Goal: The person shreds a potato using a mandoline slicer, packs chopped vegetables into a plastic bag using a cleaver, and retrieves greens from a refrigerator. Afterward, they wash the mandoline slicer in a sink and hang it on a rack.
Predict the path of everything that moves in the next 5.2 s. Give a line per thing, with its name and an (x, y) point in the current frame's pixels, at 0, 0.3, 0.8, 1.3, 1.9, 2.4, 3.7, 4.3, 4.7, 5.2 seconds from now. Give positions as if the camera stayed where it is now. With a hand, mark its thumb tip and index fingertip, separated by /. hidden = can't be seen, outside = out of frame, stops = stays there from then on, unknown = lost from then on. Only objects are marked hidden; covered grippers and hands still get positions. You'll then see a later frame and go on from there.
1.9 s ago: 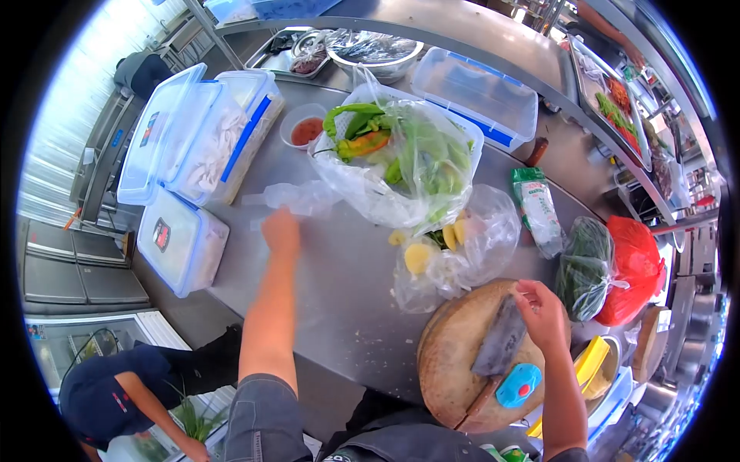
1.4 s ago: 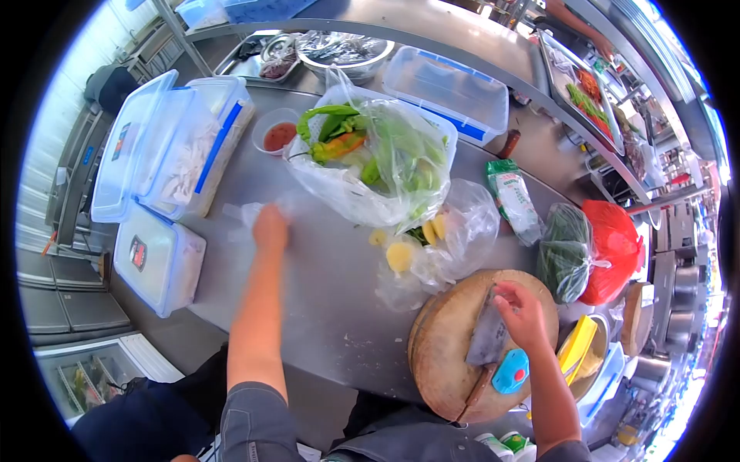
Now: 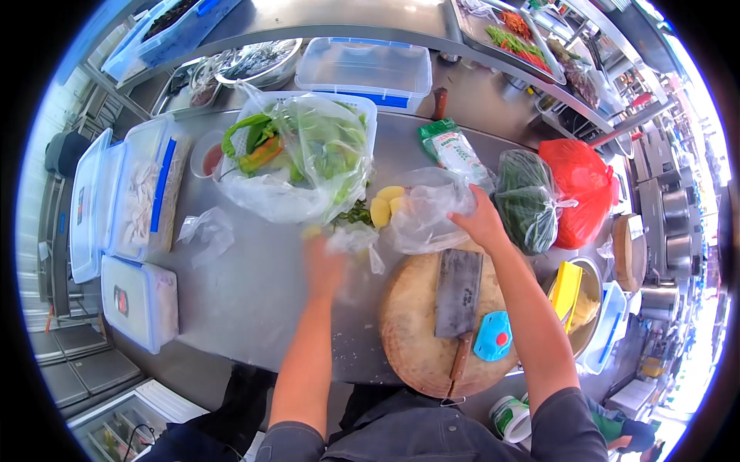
crumpled clear plastic wrap: (356, 243) (384, 244) (448, 215) hidden hidden hidden hidden hidden hidden hidden
clear plastic bag with red print: (431, 211) (436, 208) (440, 212) (437, 214) (431, 204) (415, 206) (321, 271) (255, 294) (244, 290) (244, 290)
plastic tub with bagged green peppers: (297, 154) (297, 154) (297, 154) (297, 154) (297, 154) (297, 154) (297, 154) (296, 149) (280, 134) (280, 134)
bunch of yellow potato pieces: (387, 204) (387, 204) (403, 207) (405, 214) (407, 215) (400, 211) (324, 273) (244, 295) stops
left hand: (339, 251)/(329, 236) (362, 239)/(348, 225) (413, 216)/(407, 196) (391, 205)/(380, 200) (395, 171)/(385, 183) (379, 264)/(379, 246) (245, 283)/(250, 285) (200, 316)/(184, 304) (254, 334)/(249, 320) (398, 328)/(401, 316)
right hand: (451, 214)/(471, 186) (459, 211)/(474, 197) (478, 203)/(481, 196) (473, 205)/(482, 199) (474, 196)/(477, 192) (468, 203)/(467, 202) (387, 263)/(382, 259) (353, 174)/(351, 178) (351, 180)/(359, 179) (411, 369)/(412, 362)

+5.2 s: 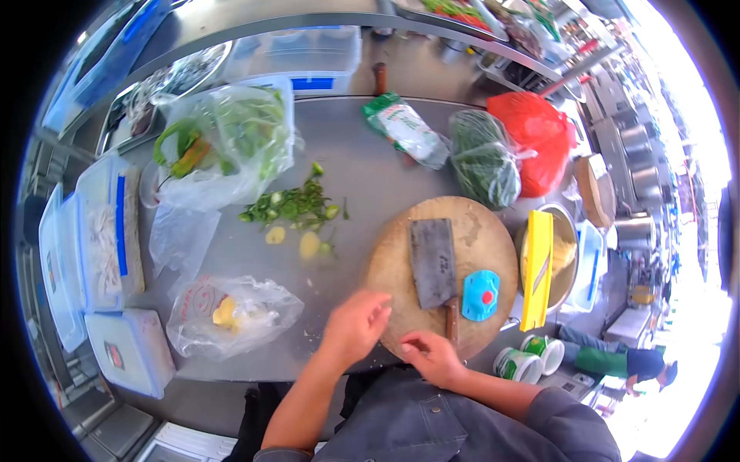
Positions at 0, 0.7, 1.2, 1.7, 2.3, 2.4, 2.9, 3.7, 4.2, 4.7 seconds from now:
clear plastic bag with red print: (234, 316) (234, 316) (234, 316) (234, 316) (234, 316) (211, 294) (221, 309) stops
cleaver with wooden handle: (434, 262) (443, 265) (415, 301) (242, 276) (255, 251) (259, 250) (244, 244) (281, 249) (248, 280) (200, 335)
blue mandoline hand guard: (480, 295) (499, 287) (501, 290) (492, 286) stops
pile of green pepper scraps: (294, 206) (294, 206) (294, 206) (294, 206) (294, 206) (294, 206) (294, 206) (304, 204) (268, 242) (212, 300)
left hand: (383, 311)/(383, 298) (461, 332)/(462, 315) (414, 364)/(396, 349) (280, 323)/(277, 323) (280, 327)/(268, 311) (287, 327)/(269, 311) (269, 300)/(256, 289) (287, 313)/(291, 301) (269, 367)/(271, 342) (243, 398)/(237, 388)
right hand: (406, 348)/(405, 340) (494, 307)/(500, 286) (500, 320)/(509, 303) (358, 358)/(356, 333) (205, 328)/(189, 308) (194, 341)/(185, 320) (295, 270)/(310, 245) (296, 231)/(307, 216) (257, 250)/(267, 228) (210, 307)/(213, 290)

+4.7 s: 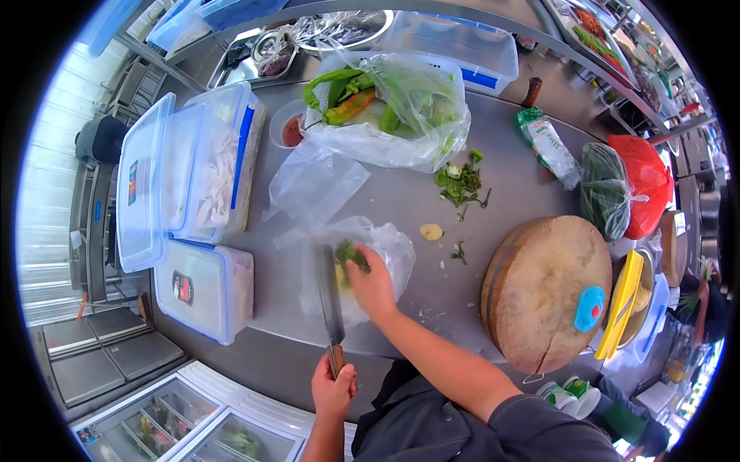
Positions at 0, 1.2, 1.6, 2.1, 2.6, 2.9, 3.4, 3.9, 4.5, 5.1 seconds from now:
cleaver with wooden handle: (330, 291) (447, 192) (461, 216) (495, 193) (468, 278) (426, 253) (415, 266) (428, 266) (398, 282) (320, 272)
pile of green pepper scraps: (351, 258) (480, 189) (497, 217) (502, 233) (453, 256) (457, 268) (455, 264) (452, 248) (415, 259) (346, 252)
left hand: (350, 366)/(344, 355) (439, 250)/(435, 219) (458, 275)/(459, 248) (488, 240)/(489, 216) (447, 343)/(447, 316) (430, 320)/(412, 295) (404, 330)/(398, 312) (418, 324)/(416, 321) (393, 353)/(387, 343) (310, 342)/(296, 323)
right hand: (347, 264)/(353, 248) (486, 228)/(490, 213) (507, 305)/(504, 294) (519, 343)/(515, 333) (514, 343)/(509, 333) (499, 339)/(498, 326) (456, 290)/(474, 269) (439, 272)/(456, 252) (414, 273)/(424, 253) (347, 264)/(353, 248)

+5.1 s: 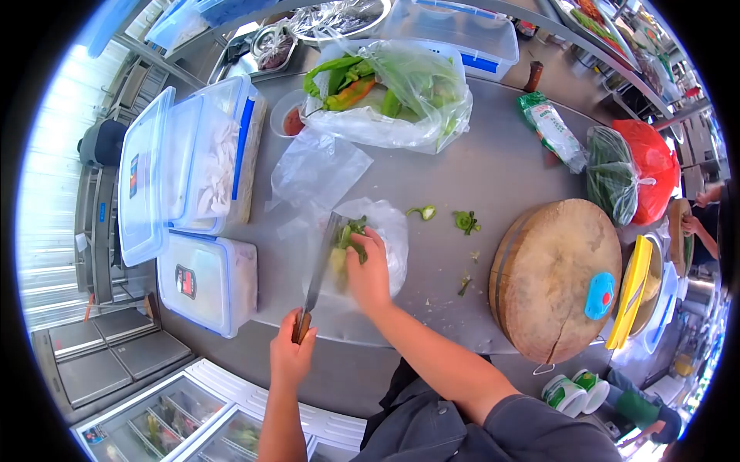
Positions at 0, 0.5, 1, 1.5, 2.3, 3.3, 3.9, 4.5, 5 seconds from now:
cleaver with wooden handle: (323, 259) (416, 262) (456, 221) (485, 257) (464, 344) (445, 320) (380, 321) (291, 302) (301, 317)
left hand: (313, 331)/(299, 312) (396, 339)/(380, 311) (424, 281)/(422, 256) (423, 321)/(438, 293) (424, 392)/(431, 369) (438, 368)/(436, 365) (388, 383)/(379, 367) (314, 363)/(300, 346) (329, 378)/(316, 360)
right hand: (350, 250)/(356, 233) (482, 259)/(490, 244) (490, 313)/(493, 300) (500, 326)/(501, 313) (522, 359)/(519, 346) (453, 312)/(467, 290) (379, 302)/(391, 282) (341, 257)/(339, 232) (348, 285)/(331, 260)

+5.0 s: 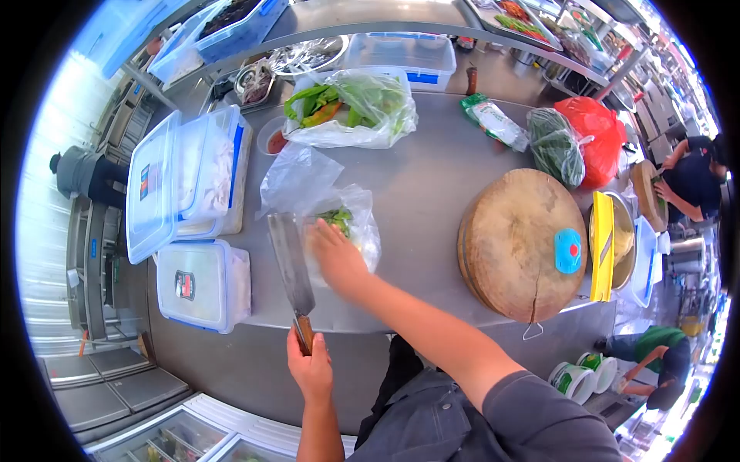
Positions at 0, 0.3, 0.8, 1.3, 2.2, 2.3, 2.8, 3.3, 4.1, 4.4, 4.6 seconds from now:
clear plastic bag with red print: (345, 229) (352, 229) (337, 244) stops
cleaver with wooden handle: (290, 262) (307, 266) (479, 231) (518, 241) stops
left hand: (318, 337)/(305, 324) (331, 344)/(312, 331) (445, 304)/(443, 277) (533, 346)/(557, 335) outside outside outside outside outside outside outside
right hand: (329, 255)/(314, 234) (330, 250)/(320, 229) (508, 307)/(489, 314) (570, 349)/(561, 338) outside outside outside outside outside outside outside

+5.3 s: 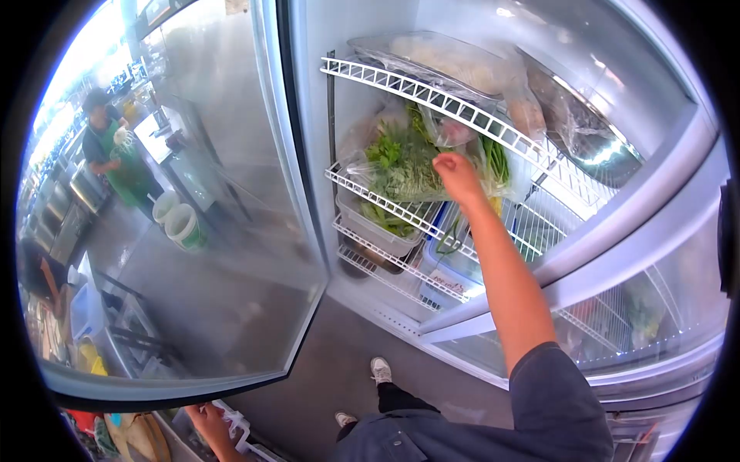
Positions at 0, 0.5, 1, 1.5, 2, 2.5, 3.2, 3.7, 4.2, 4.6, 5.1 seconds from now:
glass refrigerator door: (185, 219) (194, 223) (192, 226) (187, 220) (175, 211) (204, 252) (427, 185) (427, 185) (427, 185) hidden hidden
bag of leafy greens: (419, 139) (421, 135) (414, 140) (398, 140) (410, 207) (449, 338) (533, 397) (251, 358) (116, 318) (78, 297) (62, 293)
left hand: (206, 403)/(196, 394) (198, 395)/(185, 385) (195, 390)/(183, 380) (197, 388)/(186, 381) (191, 379)/(175, 366) (284, 432)/(267, 423) (448, 423)/(442, 404) (287, 451)/(277, 440) (186, 420)/(182, 416) (131, 380)/(131, 382) (85, 335)/(86, 336)
right hand: (433, 165)/(437, 161) (442, 150)/(462, 150) (442, 153)/(453, 140) (423, 180)/(424, 156) (439, 288)/(446, 263) (466, 392)/(477, 375) (535, 440)/(547, 427) (312, 405)/(300, 393) unknown

